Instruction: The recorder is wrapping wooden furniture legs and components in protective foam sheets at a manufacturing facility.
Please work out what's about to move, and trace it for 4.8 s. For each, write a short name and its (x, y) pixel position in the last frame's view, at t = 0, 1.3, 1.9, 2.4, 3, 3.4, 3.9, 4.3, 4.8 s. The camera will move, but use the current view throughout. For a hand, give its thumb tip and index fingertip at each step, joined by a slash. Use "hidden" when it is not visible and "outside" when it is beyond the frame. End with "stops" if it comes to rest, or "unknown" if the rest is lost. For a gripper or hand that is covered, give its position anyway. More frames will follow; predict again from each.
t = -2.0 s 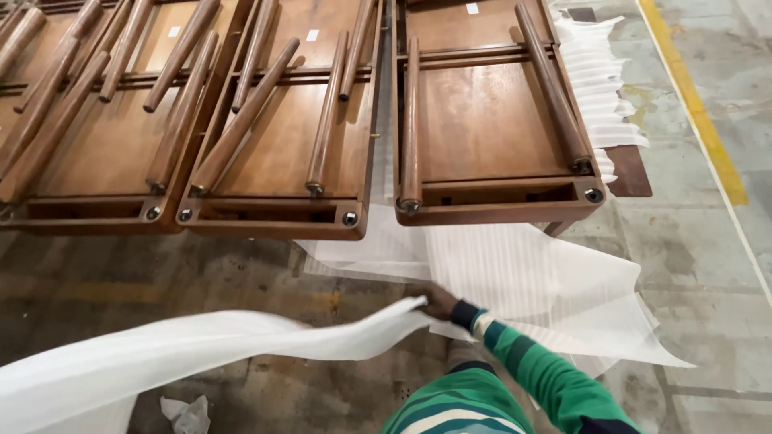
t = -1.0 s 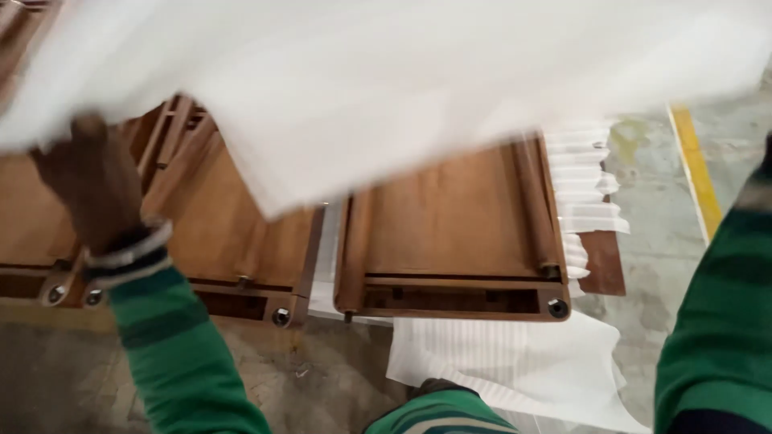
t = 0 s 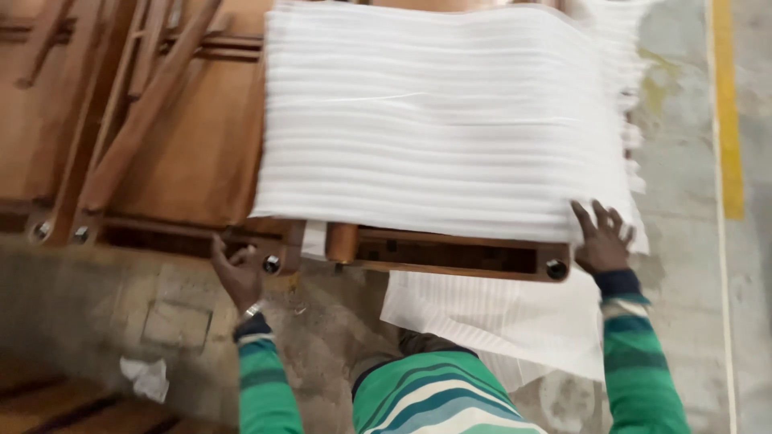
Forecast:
left hand: (253, 249)/(217, 236) outside outside outside outside outside outside outside outside
right hand: (579, 251)/(573, 206) (452, 409)/(441, 407) outside outside outside outside outside outside outside

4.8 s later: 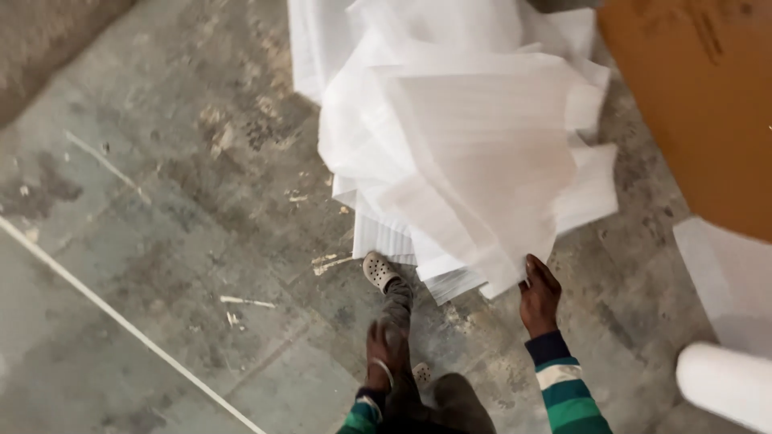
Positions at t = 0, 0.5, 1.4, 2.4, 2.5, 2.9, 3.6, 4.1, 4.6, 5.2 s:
long white foam sheet: (489, 169) (644, 199) outside outside outside outside outside outside outside outside
left hand: (404, 335)/(383, 317) (419, 174)/(415, 163) (484, 221)/(489, 211) outside outside outside outside outside outside/(767, 422) (655, 239)/(669, 203)
right hand: (535, 265)/(532, 255) (620, 412)/(616, 401) outside outside outside outside outside outside outside outside

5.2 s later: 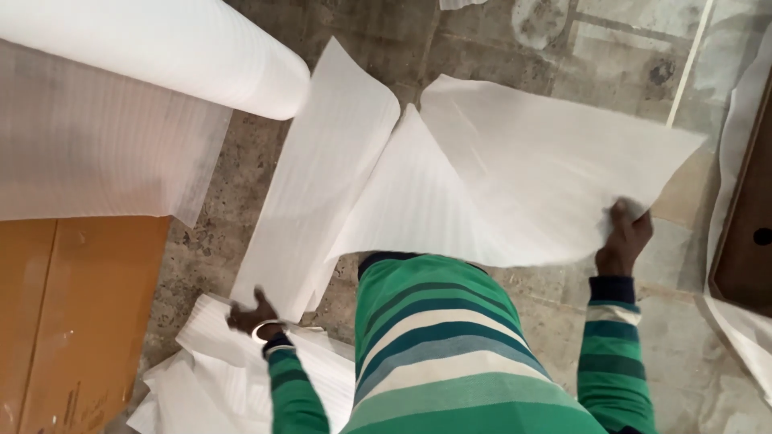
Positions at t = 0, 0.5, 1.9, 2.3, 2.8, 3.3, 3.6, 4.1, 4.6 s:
long white foam sheet: (440, 181) (468, 187) (421, 189) (398, 197) (387, 201) (378, 202) (383, 201) (385, 198) (388, 195)
left hand: (261, 280)/(239, 292) (399, 256)/(405, 240) (417, 269)/(419, 263) (396, 278)/(394, 271) (368, 266)/(374, 256) (394, 272)/(399, 265) (397, 272)/(397, 265) (414, 280)/(418, 273) (350, 249)/(342, 254)
right hand: (617, 200)/(617, 198) (639, 208)/(645, 201) (424, 247)/(417, 243) (425, 266)/(419, 264) (427, 270)/(420, 270) (419, 256)/(402, 249) (431, 261)/(416, 256) (425, 269)/(413, 264) (420, 270)/(414, 268)

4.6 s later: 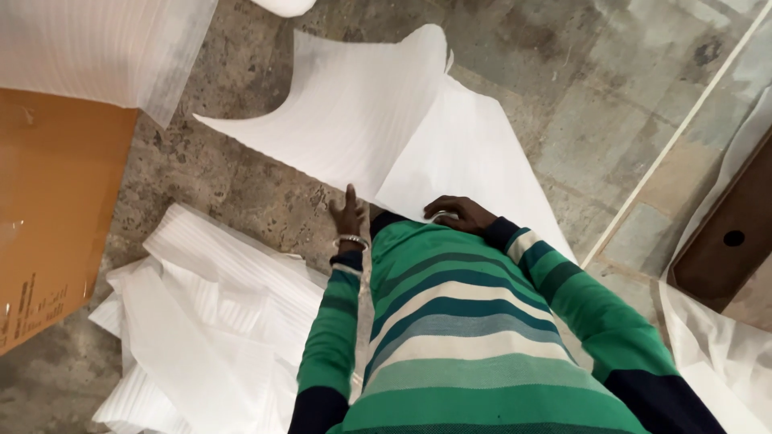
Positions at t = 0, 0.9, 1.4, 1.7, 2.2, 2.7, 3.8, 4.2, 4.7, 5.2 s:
long white foam sheet: (410, 133) (393, 149) (394, 152) (396, 147) (397, 147) (386, 137) (401, 135) (409, 125) (423, 130) (450, 111)
left hand: (351, 188)/(339, 192) (356, 202)/(360, 209) (366, 203)/(368, 205) (370, 202)/(373, 206) (367, 198)/(370, 198) (372, 197)/(370, 202) (379, 198)/(393, 195) (403, 175)/(374, 154) (462, 180)/(455, 162) (446, 126)/(409, 57)
right hand: (434, 220)/(424, 217) (397, 222)/(386, 211) (401, 229)/(384, 223) (400, 225)/(384, 214) (396, 237)/(395, 209) (409, 180)/(396, 163) (404, 226)/(384, 198) (439, 164)/(416, 143) (443, 93)/(441, 78) (446, 103)/(429, 86)

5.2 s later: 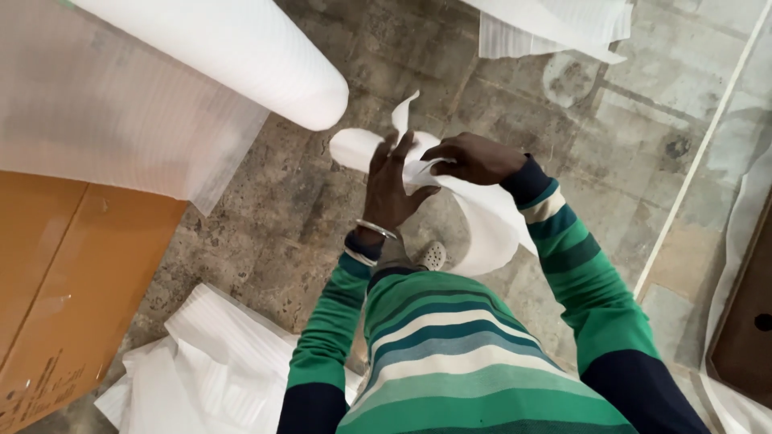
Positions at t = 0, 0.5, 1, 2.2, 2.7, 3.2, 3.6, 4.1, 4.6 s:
long white foam sheet: (440, 175) (475, 174) (476, 148) (420, 158) (328, 99) (377, 80) (400, 187) (405, 174) (399, 186)
left hand: (437, 185)/(408, 135) (425, 165)/(409, 153) (432, 156)/(425, 145) (340, 166)/(341, 153) (149, 47)/(137, 42) (222, 132)/(199, 111) (311, 204)/(312, 202) (297, 245)/(309, 237) (304, 262)/(301, 254)
right hand: (437, 169)/(425, 158) (447, 185)/(457, 162) (463, 166)/(467, 148) (495, 116)/(493, 82) (502, 13)/outside unknown

